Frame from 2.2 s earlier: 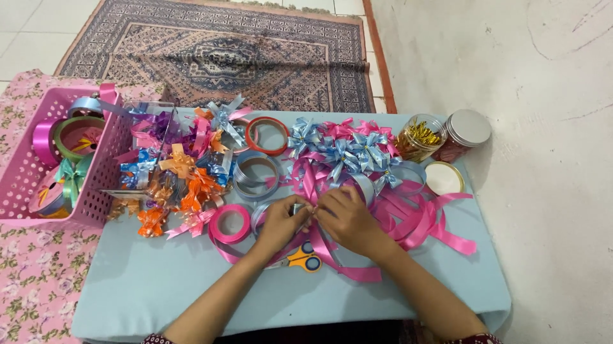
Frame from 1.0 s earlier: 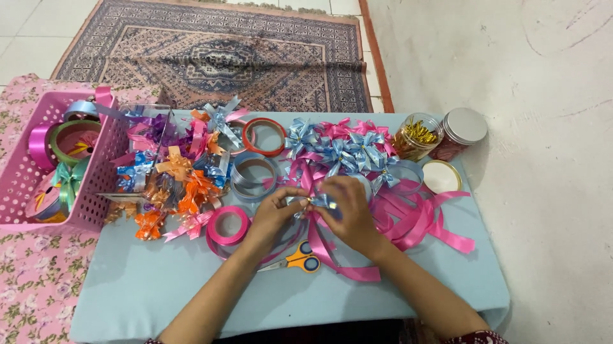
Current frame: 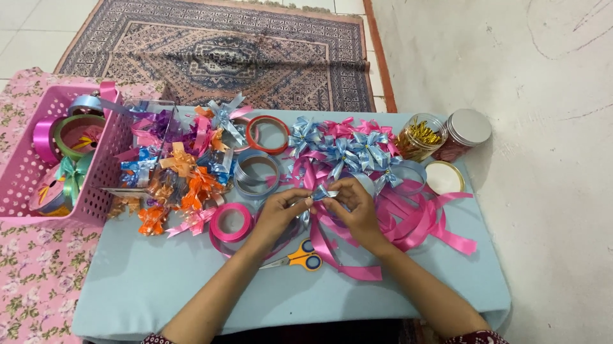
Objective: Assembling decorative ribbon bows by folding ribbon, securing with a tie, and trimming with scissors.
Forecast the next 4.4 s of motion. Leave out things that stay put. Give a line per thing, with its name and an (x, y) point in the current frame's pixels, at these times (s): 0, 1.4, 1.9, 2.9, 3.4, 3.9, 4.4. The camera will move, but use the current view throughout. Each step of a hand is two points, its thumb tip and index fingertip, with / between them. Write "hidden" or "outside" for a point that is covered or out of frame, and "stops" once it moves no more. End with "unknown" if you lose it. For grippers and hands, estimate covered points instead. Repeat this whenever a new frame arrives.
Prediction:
left hand: (311, 203)/(314, 193) (316, 211)/(314, 203) (306, 198)/(304, 197) (309, 199)/(309, 200) (314, 206)/(310, 200) (307, 200)/(304, 199) (302, 193)/(298, 193)
right hand: (325, 200)/(333, 190) (318, 207)/(326, 202) (313, 203)/(327, 205) (310, 205)/(320, 215) (320, 202)/(325, 208) (318, 199)/(327, 211) (317, 204)/(318, 209)

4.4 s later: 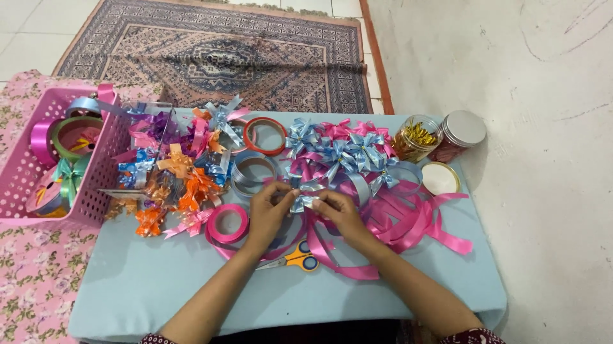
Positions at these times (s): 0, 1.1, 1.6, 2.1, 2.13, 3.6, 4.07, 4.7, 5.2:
left hand: (298, 194)/(294, 194) (303, 201)/(298, 202) (305, 204)/(302, 205) (299, 196)/(297, 203) (300, 196)/(297, 203) (305, 198)/(301, 200) (309, 204)/(304, 201) (312, 207)/(311, 200) (311, 207)/(311, 200)
right hand: (312, 204)/(313, 209) (315, 205)/(319, 211) (315, 199)/(318, 207) (312, 197)/(319, 207) (312, 197)/(319, 208) (312, 201)/(308, 191) (313, 199)/(312, 193) (313, 199)/(312, 200) (310, 202)/(310, 200)

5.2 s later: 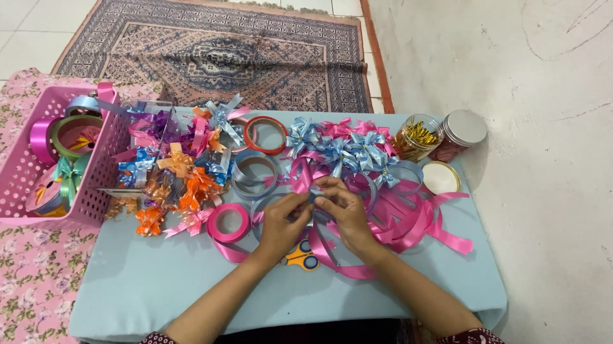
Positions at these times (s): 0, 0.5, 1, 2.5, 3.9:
light blue satin ribbon: (312, 201) (312, 206) (315, 205) (297, 189) (300, 196)
left hand: (314, 206)/(315, 199) (322, 216)/(317, 222) (320, 216)/(316, 224) (299, 190)/(296, 178) (303, 193)/(300, 203)
right hand: (314, 201)/(314, 199) (310, 207)/(311, 207) (313, 211)/(315, 212) (306, 218)/(306, 202) (308, 215)/(315, 224)

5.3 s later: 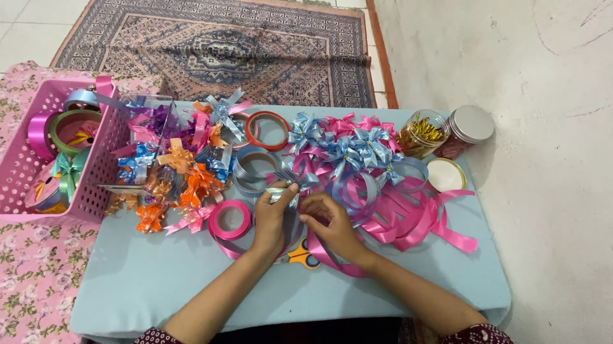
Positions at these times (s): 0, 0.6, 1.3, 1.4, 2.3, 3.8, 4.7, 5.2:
light blue satin ribbon: (290, 190) (299, 198) (299, 191) (301, 191) (306, 195) (306, 197) (309, 202) (311, 200)
left hand: (299, 186)/(294, 186) (303, 188)/(298, 186) (302, 189)/(299, 198) (302, 189)/(298, 197) (307, 201)/(303, 196) (307, 203)/(305, 202) (298, 196)/(305, 194) (304, 204)/(309, 201)
right hand: (299, 218)/(302, 206) (298, 223)/(296, 211) (313, 206)/(311, 213) (314, 205)/(314, 214) (320, 205)/(327, 210) (322, 196)/(314, 186) (314, 204)/(313, 200) (316, 201)/(314, 203)

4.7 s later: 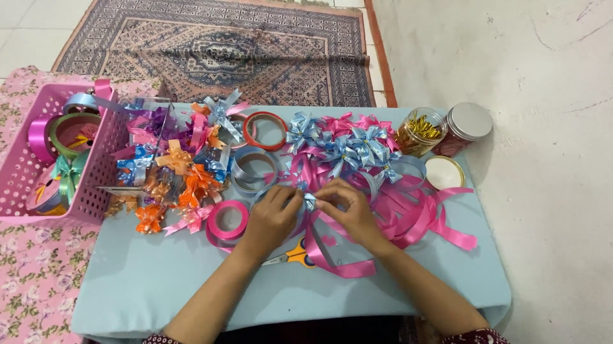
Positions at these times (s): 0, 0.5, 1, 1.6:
right hand: (313, 203)/(313, 199) (315, 200)/(313, 202) (318, 202)/(320, 209) (325, 202)/(325, 205)

